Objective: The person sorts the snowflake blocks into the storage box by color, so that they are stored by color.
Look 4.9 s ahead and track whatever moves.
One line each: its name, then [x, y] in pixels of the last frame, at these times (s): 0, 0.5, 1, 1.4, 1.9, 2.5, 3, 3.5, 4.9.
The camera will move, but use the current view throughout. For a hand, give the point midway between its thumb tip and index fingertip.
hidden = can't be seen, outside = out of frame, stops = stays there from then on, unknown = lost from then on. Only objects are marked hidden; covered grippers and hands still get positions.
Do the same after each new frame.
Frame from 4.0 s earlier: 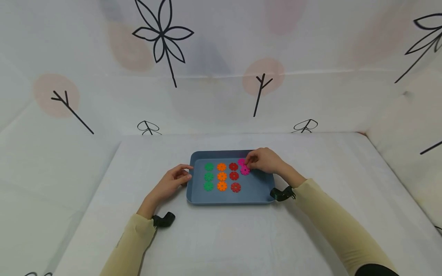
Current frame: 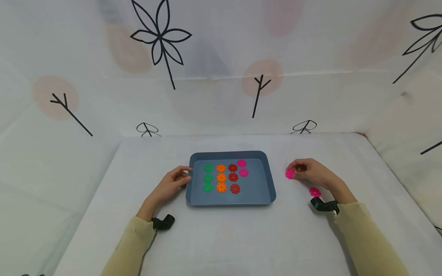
pink snowflake block: [290, 173] [290, 174] [290, 175] [289, 173] [286, 166] [276, 162] [263, 163] [252, 171] [246, 180]
right hand: [297, 174] [298, 174] [297, 174] [298, 171] [296, 164] [286, 160] [271, 162] [259, 168] [252, 176]

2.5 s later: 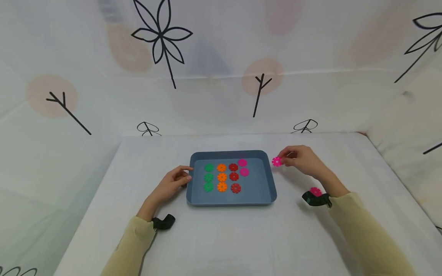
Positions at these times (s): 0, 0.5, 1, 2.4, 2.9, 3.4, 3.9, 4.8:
pink snowflake block: [277, 162] [264, 163] [252, 171] [247, 180] stops
right hand: [287, 160] [272, 161] [260, 168] [253, 175] [253, 176] [257, 170] [284, 169] [316, 189]

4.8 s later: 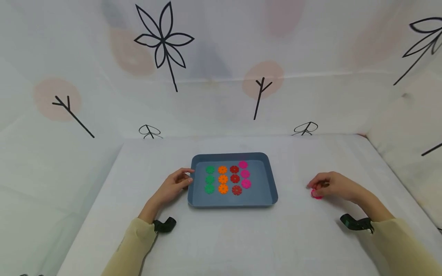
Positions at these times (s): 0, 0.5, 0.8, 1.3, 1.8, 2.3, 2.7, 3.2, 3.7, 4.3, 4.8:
pink snowflake block: [316, 194] [316, 194] [316, 193] [315, 193] [315, 193] [316, 193] [316, 193] [310, 190] [296, 179] [279, 170] [266, 170]
right hand: [316, 191] [319, 195] [320, 195] [318, 194] [317, 195] [317, 195] [321, 195] [317, 188] [306, 178] [288, 168] [274, 167]

